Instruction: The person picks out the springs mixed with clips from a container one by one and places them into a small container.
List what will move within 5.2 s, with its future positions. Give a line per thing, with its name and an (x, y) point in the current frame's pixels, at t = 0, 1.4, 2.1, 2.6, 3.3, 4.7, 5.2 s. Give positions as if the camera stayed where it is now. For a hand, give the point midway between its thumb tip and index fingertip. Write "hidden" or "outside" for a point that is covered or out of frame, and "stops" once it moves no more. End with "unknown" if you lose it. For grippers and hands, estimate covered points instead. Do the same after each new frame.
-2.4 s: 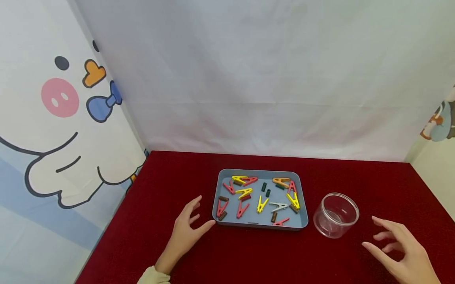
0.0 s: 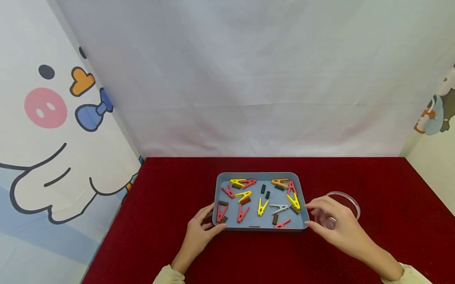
right hand: (298, 213) (274, 211) (269, 214) (268, 216) (267, 216) (268, 214) (268, 212)

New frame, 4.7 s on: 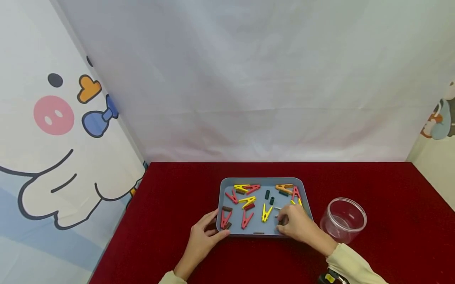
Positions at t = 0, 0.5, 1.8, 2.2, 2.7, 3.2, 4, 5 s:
brown spring: (281, 222) (280, 220) (287, 217) (291, 216) (296, 215) (303, 213) (316, 211) (329, 209)
right hand: (272, 220) (273, 217) (279, 215) (283, 214) (289, 213) (297, 211) (309, 209) (321, 208)

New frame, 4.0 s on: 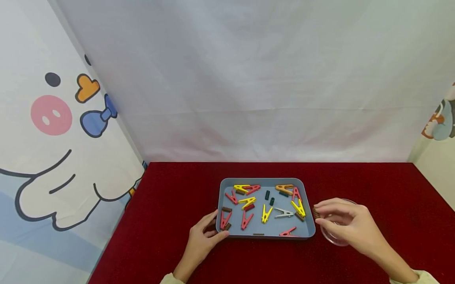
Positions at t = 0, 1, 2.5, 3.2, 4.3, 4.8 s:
brown spring: (317, 214) (329, 212) (336, 214) (337, 212) hidden hidden
right hand: (309, 212) (322, 210) (326, 211) (326, 210) (323, 205) (315, 204)

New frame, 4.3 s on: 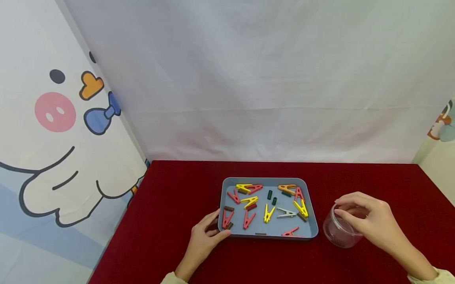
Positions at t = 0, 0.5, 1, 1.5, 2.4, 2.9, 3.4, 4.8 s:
right hand: (327, 206) (318, 204) (306, 205) (295, 207) (287, 213) (289, 210) (291, 211) (294, 218)

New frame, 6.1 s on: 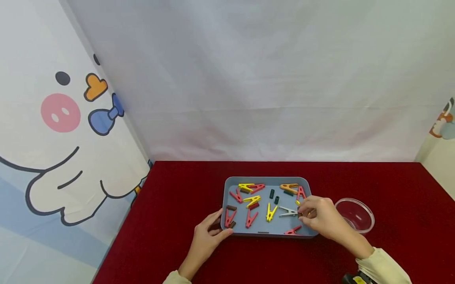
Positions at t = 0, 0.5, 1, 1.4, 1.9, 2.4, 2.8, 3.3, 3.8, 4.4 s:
brown spring: (300, 214) (301, 211) (304, 209) (307, 206) (313, 205) (319, 204) (325, 203) (331, 204) (338, 204) (343, 206)
right hand: (291, 212) (293, 210) (296, 208) (299, 207) (305, 206) (311, 206) (317, 206) (323, 206) (329, 205) (334, 207)

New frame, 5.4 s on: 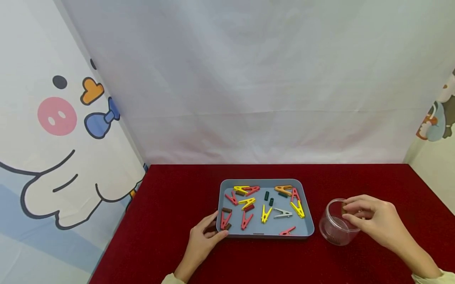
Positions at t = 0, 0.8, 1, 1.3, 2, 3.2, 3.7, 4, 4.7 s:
right hand: (333, 210) (330, 206) (325, 206) (319, 203) (302, 199) (277, 195) (268, 194) (267, 194) (263, 195)

